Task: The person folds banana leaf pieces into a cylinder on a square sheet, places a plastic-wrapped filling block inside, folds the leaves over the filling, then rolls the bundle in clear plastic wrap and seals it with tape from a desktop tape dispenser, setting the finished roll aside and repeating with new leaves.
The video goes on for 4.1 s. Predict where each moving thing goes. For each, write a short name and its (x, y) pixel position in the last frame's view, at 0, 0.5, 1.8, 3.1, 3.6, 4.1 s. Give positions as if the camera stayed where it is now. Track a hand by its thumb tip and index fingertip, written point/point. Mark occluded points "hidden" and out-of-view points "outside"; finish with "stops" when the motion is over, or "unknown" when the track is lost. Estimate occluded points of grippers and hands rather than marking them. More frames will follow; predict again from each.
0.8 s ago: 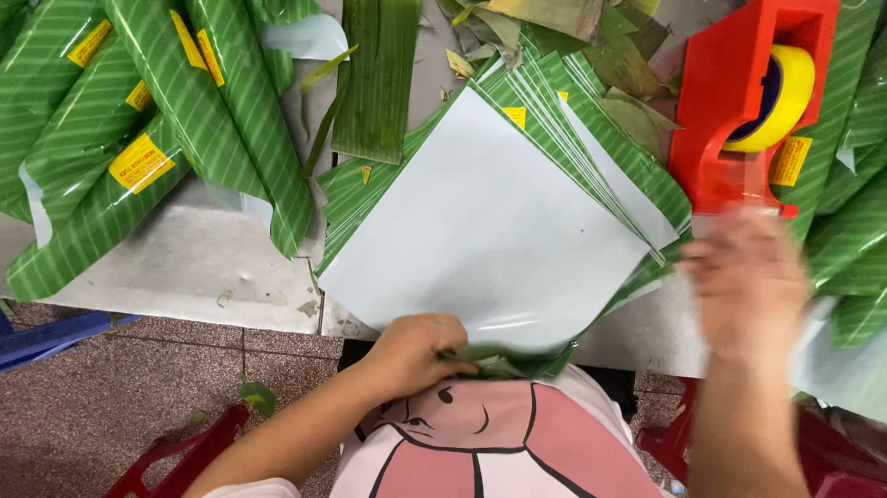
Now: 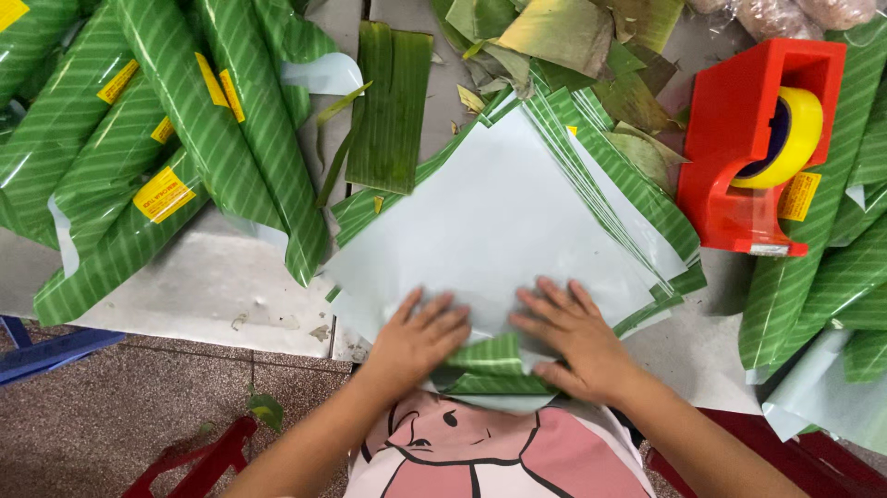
stack of green-and-white wrapping sheets: (496, 249) (502, 237) (513, 238) stops
rectangular green banana leaf piece: (389, 107) (389, 107) (380, 81) hidden (587, 201) (586, 176)
bunch of banana leaf scraps: (575, 44) (575, 44) (575, 44) hidden (616, 76) (673, 59)
left hand: (443, 345)/(466, 324) (454, 284)/(458, 232) (388, 119)/(339, 72) (444, 62)/(448, 31) unknown
right hand: (531, 368)/(513, 315) (539, 293)/(538, 272) (499, 272)/(498, 251) unknown

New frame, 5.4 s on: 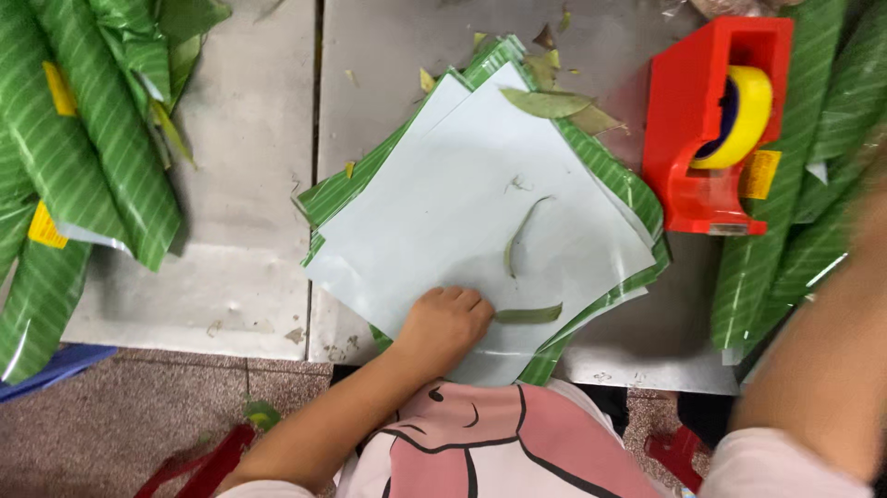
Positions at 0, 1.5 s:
left hand: (487, 318)/(487, 308) (463, 361)/(474, 331)
right hand: (690, 198)/(752, 106) (590, 131)/(594, 124)

